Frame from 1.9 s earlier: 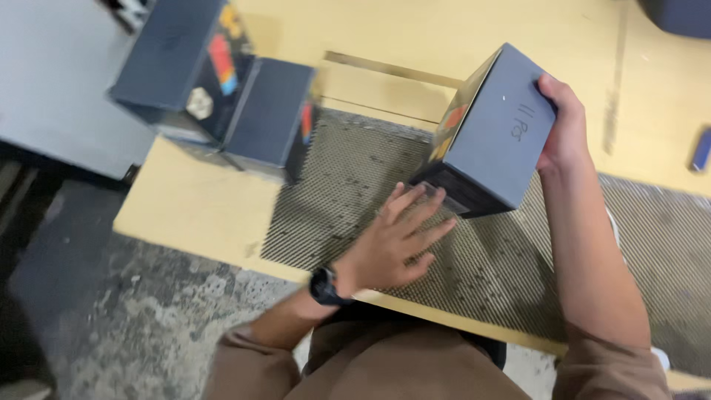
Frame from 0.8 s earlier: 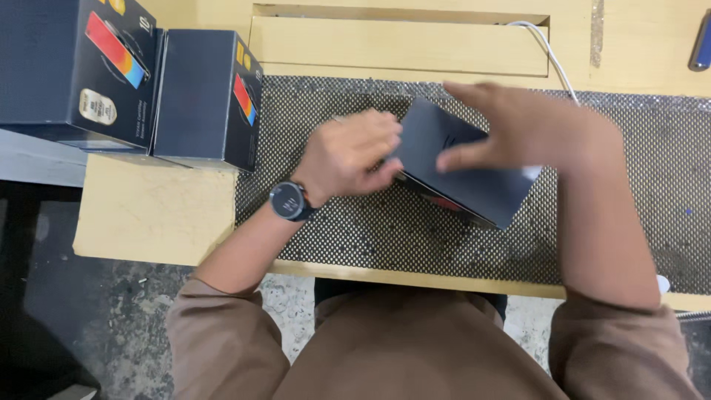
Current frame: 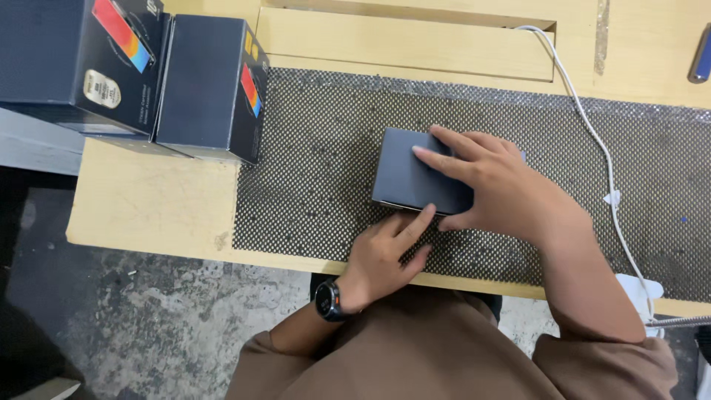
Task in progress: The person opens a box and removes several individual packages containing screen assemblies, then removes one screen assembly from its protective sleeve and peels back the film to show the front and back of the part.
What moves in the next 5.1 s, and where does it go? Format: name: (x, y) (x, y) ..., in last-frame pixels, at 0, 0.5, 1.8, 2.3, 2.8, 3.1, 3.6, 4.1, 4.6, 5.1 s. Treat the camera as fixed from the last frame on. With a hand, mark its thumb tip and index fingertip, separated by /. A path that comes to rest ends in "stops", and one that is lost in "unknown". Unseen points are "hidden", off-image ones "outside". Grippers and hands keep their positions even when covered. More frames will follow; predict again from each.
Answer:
dark blue cardboard box: (439, 172) (442, 177) (460, 166) (449, 166) stops
left hand: (429, 249)/(432, 214) (424, 254)/(435, 226) (419, 174)/(435, 157) (404, 225)/(369, 167) (431, 271)/(423, 233) (445, 263)/(434, 216) (447, 265)/(435, 219) (449, 265)/(437, 218) (449, 265)/(437, 217) (443, 261)/(439, 228)
right hand: (442, 234)/(416, 158) (439, 230)/(427, 143) (498, 247)/(496, 223) (465, 270)/(528, 204) (473, 232)/(473, 195) (436, 193)/(446, 155) (435, 202)/(450, 161) (467, 202)/(447, 187) (458, 218)/(438, 200) (453, 222)/(440, 214)

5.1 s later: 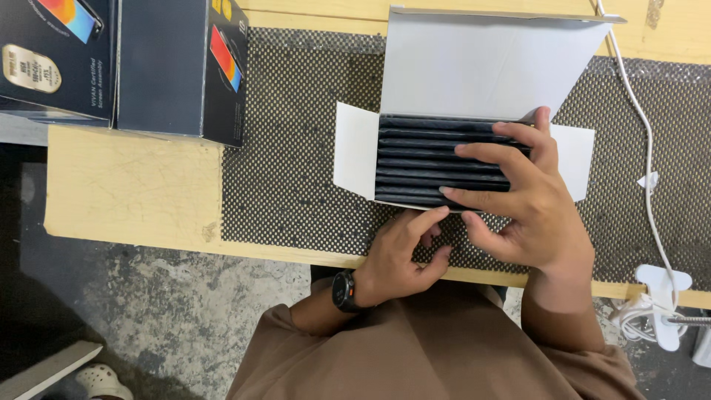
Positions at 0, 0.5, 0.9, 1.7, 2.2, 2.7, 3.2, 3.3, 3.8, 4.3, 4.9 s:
dark blue cardboard box: (455, 142) (455, 142) (455, 142) (459, 139) (465, 136) (468, 128) (434, 133) (379, 139) (259, 126) (175, 157) (187, 225)
stack of dark screen packages: (447, 161) (447, 161) (447, 161) (434, 161) (429, 157) (473, 137) (535, 108) (515, 130) (539, 135) (511, 153) (513, 157)
left hand: (449, 252)/(446, 219) (449, 253)/(445, 220) (448, 254)/(445, 219) (450, 263)/(448, 221) (448, 276)/(448, 230) (423, 240)/(359, 156) (389, 228)/(345, 108) (339, 218)/(303, 112) (315, 202)/(240, 156) (132, 303)/(7, 222) (218, 302)/(73, 244)
right hand: (463, 214)/(448, 205) (456, 203)/(454, 173) (448, 192)/(463, 141) (444, 212)/(439, 121) (428, 203)/(448, 136) (462, 173)/(480, 98) (484, 134)/(488, 106) (517, 125)/(513, 100) (592, 136)/(556, 119) (556, 153)/(524, 137) (558, 150)/(543, 139)

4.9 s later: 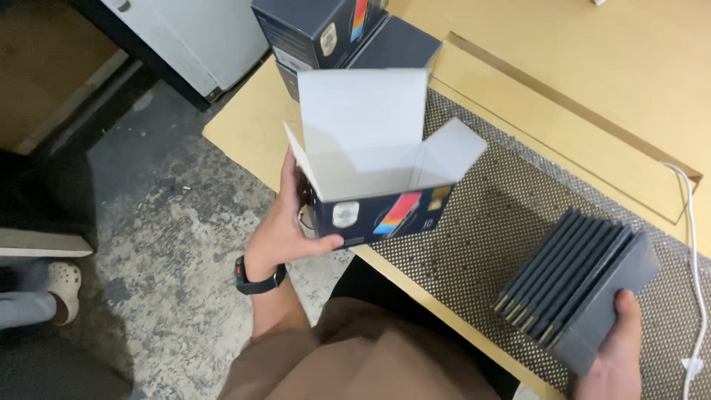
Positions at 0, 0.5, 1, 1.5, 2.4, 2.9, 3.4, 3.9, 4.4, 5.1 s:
dark blue cardboard box: (375, 178) (430, 130) (415, 129) stops
stack of dark screen packages: (575, 287) (555, 286) (580, 271) (541, 304) (473, 194) (469, 199) (459, 189) (453, 182) stops
dark padded screen sleeve: hidden hidden hidden (546, 297) (474, 192) (470, 197) (461, 188) (455, 181) (502, 230) (573, 296)
left hand: (344, 243)/(293, 149) (411, 216)/(366, 142) (410, 211)/(326, 158) (470, 253)/(517, 258) (454, 231)/(447, 182) (440, 248)/(431, 193) (375, 199)/(327, 159) (370, 193)/(350, 155) (363, 192)/(326, 159) (523, 328)/(534, 253)
right hand: (621, 300)/(607, 287) (596, 298)/(572, 287) (622, 286)/(586, 266) (532, 332)/(532, 329) (458, 246)/(500, 211) (468, 248)/(497, 218) (464, 238)/(495, 208) (438, 226)/(479, 196) (502, 282)/(509, 252) (498, 313)/(530, 287)

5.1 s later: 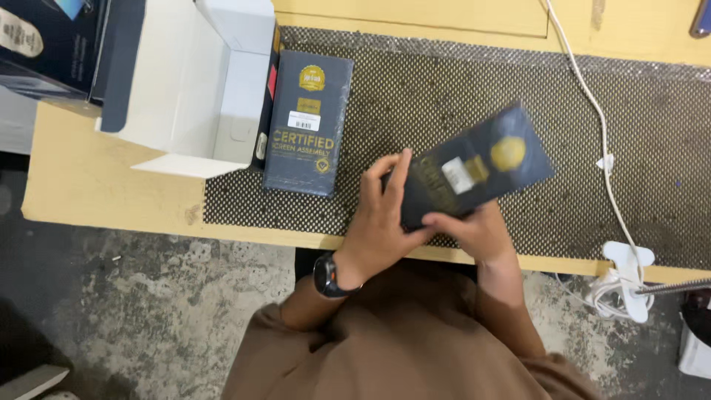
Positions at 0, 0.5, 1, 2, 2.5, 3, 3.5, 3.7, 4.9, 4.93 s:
dark padded screen sleeve: (469, 170) (443, 193) (449, 199) (458, 204) (457, 208) (460, 201) (461, 223) (455, 214) (443, 208) (444, 207)
left hand: (439, 227)/(407, 153) (395, 228)/(400, 165) (396, 231)/(410, 170) (403, 234)/(405, 174) (408, 246)/(408, 185) (417, 249)/(415, 183) (421, 260)/(439, 216) (430, 257)/(438, 214) (413, 235)/(413, 238) (414, 236)/(413, 238)
right hand: (419, 222)/(435, 180) (500, 215)/(492, 191) (495, 233)/(491, 188) (520, 227)/(500, 184) (518, 218)/(512, 182) (526, 200)/(530, 196) (519, 221)/(533, 204) (504, 205)/(537, 190) (507, 191)/(499, 205) (509, 192)/(500, 206)

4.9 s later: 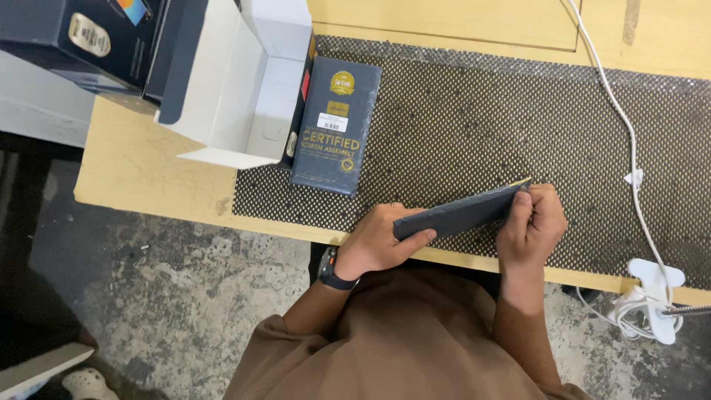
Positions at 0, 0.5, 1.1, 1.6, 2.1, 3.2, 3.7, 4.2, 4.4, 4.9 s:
dark padded screen sleeve: (462, 211) (475, 216) (457, 205) (437, 205) (406, 214) (409, 225) (418, 195) (424, 196) (422, 195) (436, 213)
left hand: (431, 236)/(430, 239) (438, 245)/(445, 231) (428, 229)/(403, 250) (414, 229)/(413, 239) (387, 249)/(368, 268) (386, 259)/(402, 241) (398, 229)/(408, 214) (411, 230)/(413, 228) (410, 233)/(406, 242) (411, 241)/(398, 252)
right hand: (529, 199)/(520, 214) (555, 203)/(540, 214) (516, 195)/(516, 215) (524, 223)/(530, 237) (482, 213)/(484, 204) (416, 182)/(395, 203) (439, 246)/(420, 265) unknown

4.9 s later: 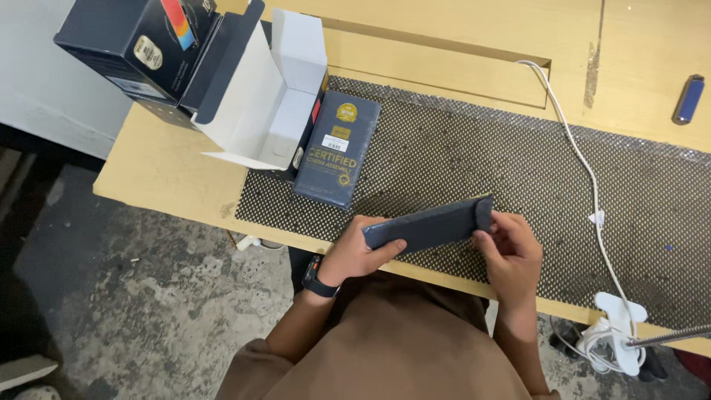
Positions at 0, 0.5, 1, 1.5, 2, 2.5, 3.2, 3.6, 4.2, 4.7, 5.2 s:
dark padded screen sleeve: (429, 226) (426, 217) (435, 214) (436, 219) (449, 228) (437, 218) (448, 227) (445, 233) (446, 233) (440, 215) (443, 224)
flat black panel with gold label: hidden hidden hidden hidden hidden hidden hidden hidden (510, 243) (569, 223) (545, 231)
left hand: (405, 248)/(392, 257) (402, 240)/(397, 245) (406, 239)/(383, 192) (406, 243)/(379, 190) (403, 239)/(400, 197) (415, 257)/(401, 195) (419, 255)/(404, 203) (416, 260)/(406, 203) (417, 258)/(405, 200) (417, 248)/(391, 190) (418, 252)/(410, 201)
right hand: (473, 239)/(491, 215) (484, 231)/(495, 213) (494, 220)/(497, 225) (512, 221)/(513, 217) (533, 253)/(523, 221) (488, 248)/(515, 210) (507, 238)/(505, 234) (494, 253)/(496, 253) (501, 256)/(508, 259) (621, 254)/(621, 266) (592, 243)/(573, 225)

